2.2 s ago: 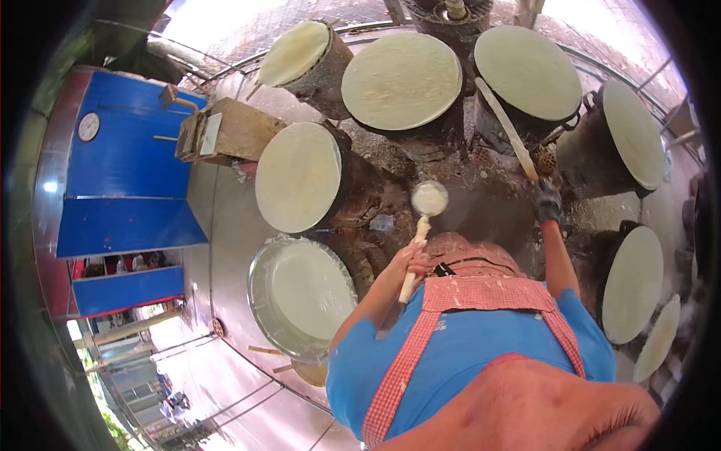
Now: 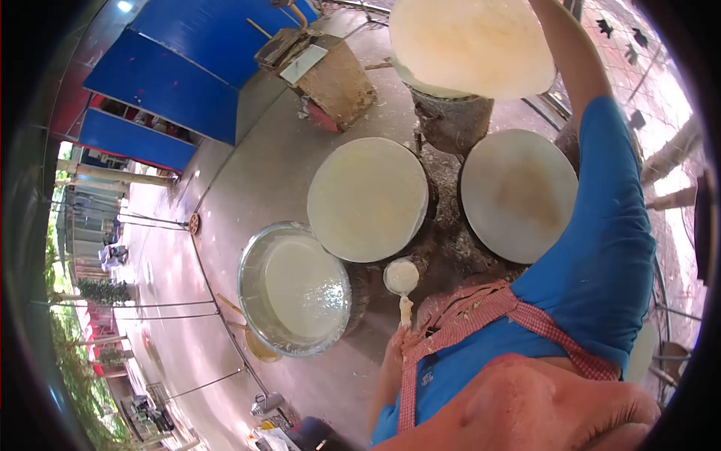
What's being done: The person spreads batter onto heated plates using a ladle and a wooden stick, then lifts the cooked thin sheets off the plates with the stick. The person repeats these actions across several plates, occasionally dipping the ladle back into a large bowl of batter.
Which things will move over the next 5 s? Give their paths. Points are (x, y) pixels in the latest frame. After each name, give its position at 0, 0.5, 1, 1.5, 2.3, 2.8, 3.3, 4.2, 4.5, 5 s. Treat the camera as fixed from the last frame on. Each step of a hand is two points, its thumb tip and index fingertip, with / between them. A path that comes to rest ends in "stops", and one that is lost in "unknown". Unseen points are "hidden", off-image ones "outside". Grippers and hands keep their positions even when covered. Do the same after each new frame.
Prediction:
metal ladle with pale handle: (406, 304) (403, 303) (378, 302) (305, 326) (203, 363) (239, 367) (368, 332) (527, 167) (497, 146) (439, 235)
long flat wooden stick: hidden (498, 50) (464, 56) (317, 263) (261, 298) (316, 308) (428, 316) (588, 195) (550, 192) (546, 206)
thin round cooked sheet: (473, 45) (442, 62) stops
left hand: (406, 325)/(413, 327) (405, 321)/(410, 317) (384, 322)/(385, 315) (311, 335)/(311, 329) (205, 366)/(208, 362) (236, 364)/(240, 377) (364, 333)/(368, 338) (512, 190)/(520, 165) (492, 179)/(489, 146) (431, 267)/(429, 238)
right hand: outside (485, 62)/(484, 66) (477, 82)/(486, 81) (334, 250)/(334, 238) (294, 300)/(287, 286) (349, 307)/(353, 305) (468, 345)/(476, 339) (577, 265)/(577, 255) (548, 227)/(551, 222) (546, 240)/(551, 230)

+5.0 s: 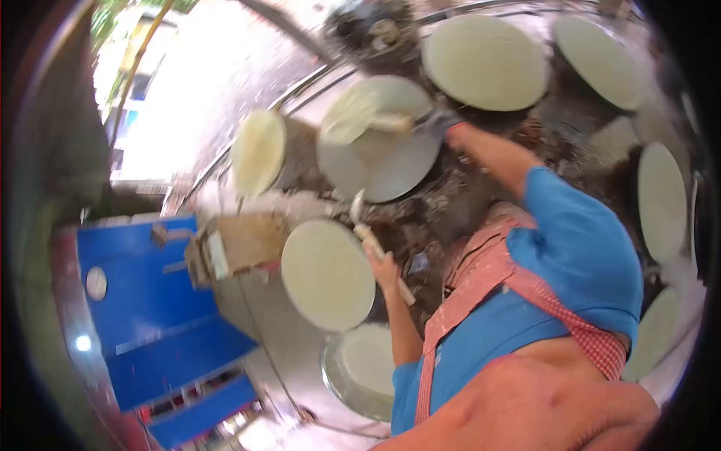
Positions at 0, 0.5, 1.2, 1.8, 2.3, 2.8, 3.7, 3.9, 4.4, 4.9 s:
metal ladle with pale handle: (367, 236) (371, 235) (372, 236) (412, 268) (422, 279) (424, 297) (416, 346) (415, 349) (432, 291) (440, 281)
long flat wooden stick: (385, 121) (372, 109) (353, 93) (375, 150) (389, 159) (429, 136) (403, 204) (432, 140) (426, 124) (399, 85)
left hand: (391, 255)/(367, 246) (395, 252)/(369, 243) (399, 250)/(372, 243) (441, 279)/(416, 279) (453, 285)/(426, 287) (455, 309)/(430, 307) (438, 365)/(446, 369) (441, 365)/(447, 368) (442, 314)/(451, 323) (452, 299)/(462, 309)
right hand: (417, 131)/(413, 121) (413, 116)/(410, 115) (407, 97)/(401, 98) (413, 113)/(411, 115) (417, 105)/(413, 109) (467, 83)/(467, 87) (444, 210)/(441, 205) (465, 166)/(465, 160) (451, 136)/(450, 129) (423, 100)/(426, 98)

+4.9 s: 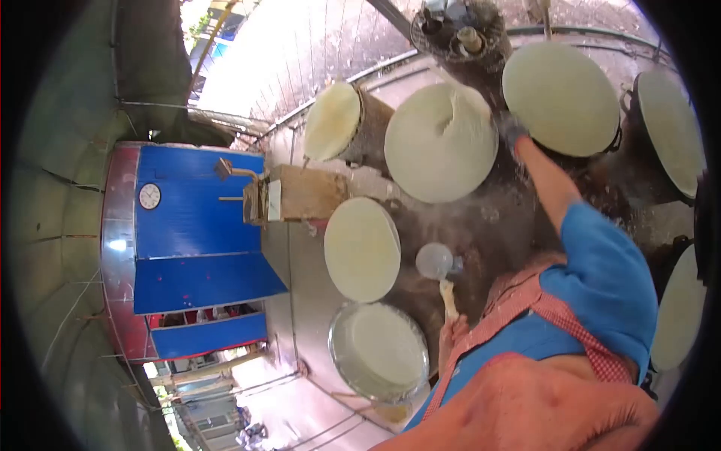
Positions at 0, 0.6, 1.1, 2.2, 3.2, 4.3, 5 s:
metal ladle with pale handle: (447, 291) (432, 303) (417, 258) (503, 263) (621, 232) (629, 182) (651, 214)
long flat wooden stick: (471, 98) (475, 153) (485, 125) (543, 215) (674, 178) hidden hidden
left hand: (451, 311)/(456, 323) (432, 318)/(431, 326) (418, 265)/(419, 273) (497, 272)/(509, 270) (616, 236)/(624, 237) (625, 192)/(620, 189) (643, 222)/(638, 220)
right hand: (490, 119)/(495, 117) (502, 178)/(500, 174) (516, 146)/(514, 139) (577, 274)/(584, 255) (678, 241)/(683, 234) unknown

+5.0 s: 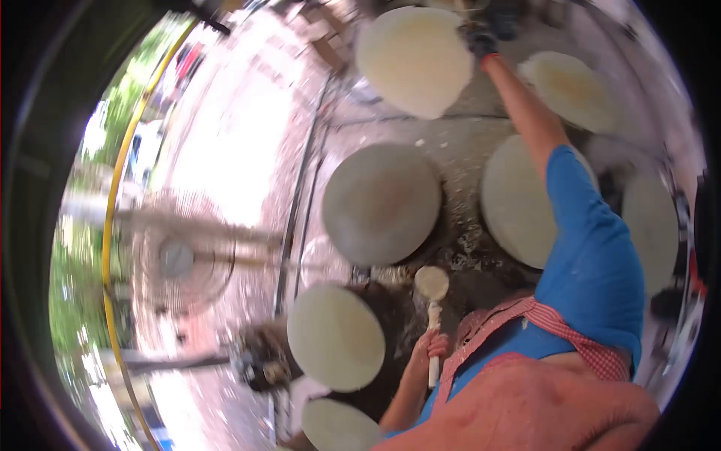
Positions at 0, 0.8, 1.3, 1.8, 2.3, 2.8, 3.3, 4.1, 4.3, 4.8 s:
metal ladle with pale handle: (435, 313) (500, 294) (459, 331) outside outside hidden hidden (450, 418) (404, 325) (343, 205)
long flat wooden stick: (460, 14) (616, 108) (462, 120) (414, 436) outside outside outside (481, 355) (468, 239) (415, 185)
thin round cooked sheet: (415, 61) (567, 92) stops
left hand: (439, 327)/(435, 338) (498, 316)/(503, 323) (462, 339)/(465, 332) outside outside outside unknown
right hand: (457, 26)/(461, 29) (606, 124)/(605, 132) (508, 147)/(506, 151) (435, 392)/(430, 392) outside outside outside (532, 328)/(526, 316) (535, 249)/(534, 235) (456, 207)/(450, 201)

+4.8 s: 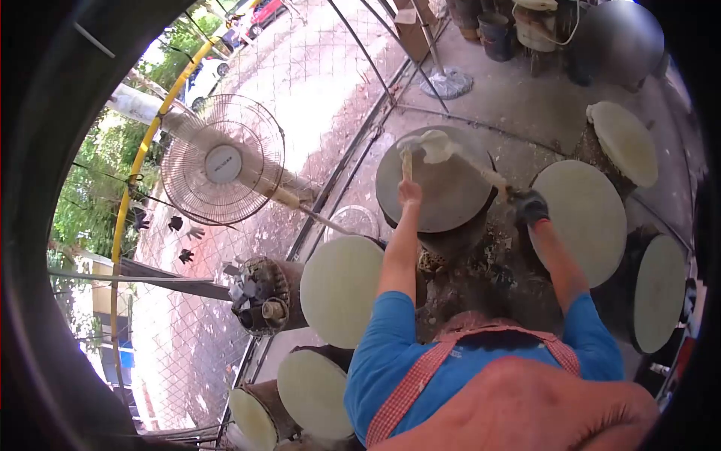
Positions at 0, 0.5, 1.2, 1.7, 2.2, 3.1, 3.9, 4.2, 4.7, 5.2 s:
metal ladle with pale handle: (407, 165) (381, 192) (383, 237) (381, 259) (379, 284) (376, 311) (358, 342) (358, 351) (377, 330) (400, 313)
long flat wooden stick: (479, 168) (432, 158) (429, 177) (451, 158) (426, 151) (417, 181) (454, 239) (427, 242) (482, 214) (484, 157)
left hand: (414, 181)/(405, 163) (388, 203)/(377, 180) (391, 264)/(379, 243) (391, 283)/(377, 261) (403, 302)/(380, 290) (400, 324)/(376, 318) (370, 366)/(360, 347) (366, 372)/(371, 365) (379, 357)/(383, 362) (399, 340)/(407, 344)
right hand: (509, 199)/(505, 193) (484, 174)/(480, 171) (463, 192)/(465, 187) (487, 167)/(480, 162) (466, 157)/(461, 157) (463, 158)/(459, 158) (479, 272)/(480, 266) (459, 267)/(458, 260) (499, 247)/(500, 242) (478, 166)/(488, 165)

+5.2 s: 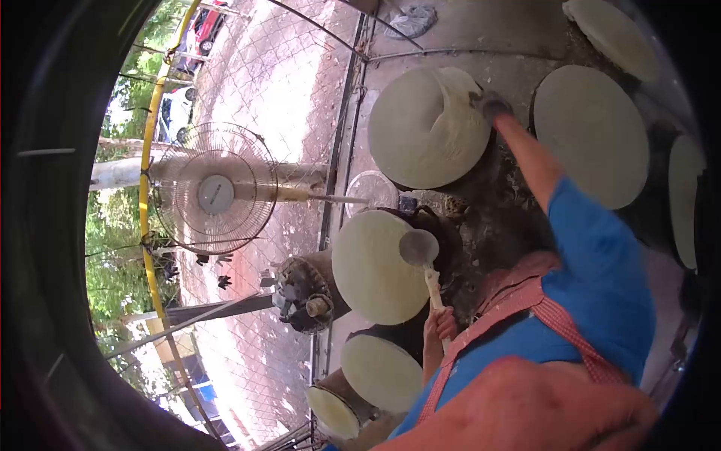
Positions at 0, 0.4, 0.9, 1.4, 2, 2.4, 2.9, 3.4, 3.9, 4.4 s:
metal ladle with pale handle: (433, 283) (417, 300) (418, 296) (408, 206) (440, 242) (493, 281) (623, 312) (636, 304) (604, 319) (637, 319)
long flat wooden stick: (471, 90) (487, 103) (477, 94) (477, 128) (482, 196) (537, 226) hidden (671, 304) (662, 232) hidden
left hand: (438, 311)/(447, 313) (427, 321)/(428, 328) (422, 311)/(425, 301) (412, 206)/(413, 212) (435, 250)/(439, 258) (493, 284)/(486, 306) (615, 316)/(626, 317) (626, 311)/(627, 316) (597, 326)/(595, 335) (631, 329)/(627, 341)
right hand: (468, 101)/(479, 96) (508, 126)/(501, 129) (492, 113)/(487, 105) (525, 150)/(525, 146) (527, 234)/(528, 227) (572, 277)/(577, 268) (674, 345)/(675, 344) (655, 354)/(664, 348) (686, 261)/(689, 251) unknown

